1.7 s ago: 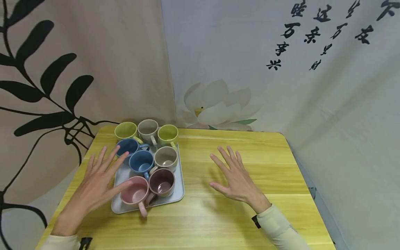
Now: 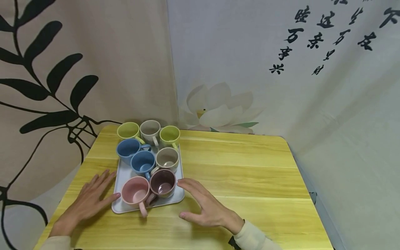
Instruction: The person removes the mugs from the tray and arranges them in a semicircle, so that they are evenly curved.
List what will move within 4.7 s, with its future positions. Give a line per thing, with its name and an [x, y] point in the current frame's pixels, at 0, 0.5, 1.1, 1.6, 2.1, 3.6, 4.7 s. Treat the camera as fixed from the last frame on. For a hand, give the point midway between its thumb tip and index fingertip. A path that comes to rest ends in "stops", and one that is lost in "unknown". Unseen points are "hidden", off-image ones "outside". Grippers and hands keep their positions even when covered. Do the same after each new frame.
purple mug: [162, 184] [162, 184] [162, 184] [162, 184] [162, 184] [164, 185] [172, 187]
right hand: [175, 198] [168, 205] [163, 210] [156, 211] [150, 209] [160, 210] [181, 202]

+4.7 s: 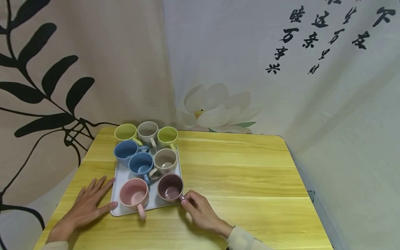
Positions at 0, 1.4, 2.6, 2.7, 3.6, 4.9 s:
purple mug: [171, 188] [247, 163] [288, 170] [291, 171] [302, 177] [302, 179]
right hand: [179, 203] [246, 179] [282, 182] [285, 183] [294, 188] [287, 186]

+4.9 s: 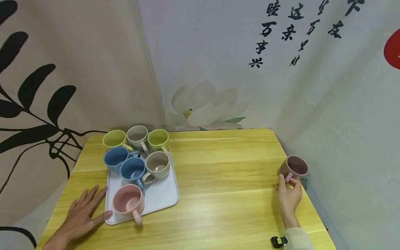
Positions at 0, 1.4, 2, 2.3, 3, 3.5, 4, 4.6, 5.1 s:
right hand: [280, 176] [232, 160] [188, 174] [177, 179] [154, 187] [146, 187] [141, 188] [144, 187] [151, 186]

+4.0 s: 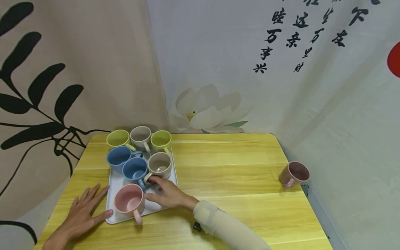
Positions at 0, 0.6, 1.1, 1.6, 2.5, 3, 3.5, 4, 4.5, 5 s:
beige mug: [160, 165] [160, 166] [161, 166] [162, 167] [168, 164] [194, 154] [227, 150] [258, 150] [272, 153] [277, 155]
right hand: [142, 188] [146, 187] [153, 187] [160, 183] [171, 181] [194, 171] [224, 164] [252, 162] [264, 164] [268, 165]

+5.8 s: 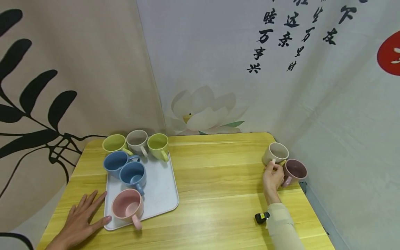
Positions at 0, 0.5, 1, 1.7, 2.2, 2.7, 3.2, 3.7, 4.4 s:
right hand: [267, 164] [267, 165] [267, 165] [265, 165] [256, 161] [207, 158] [177, 162] [164, 159] [160, 158]

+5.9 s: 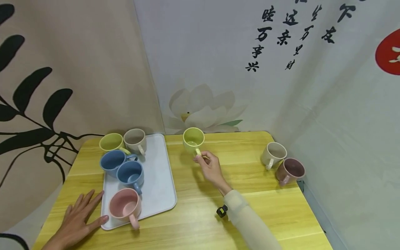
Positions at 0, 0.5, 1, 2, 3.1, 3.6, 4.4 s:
lime green mug: [193, 140] [222, 142] [241, 141] [254, 141] [256, 142] stops
right hand: [193, 156] [218, 157] [236, 154] [248, 152] [249, 154] stops

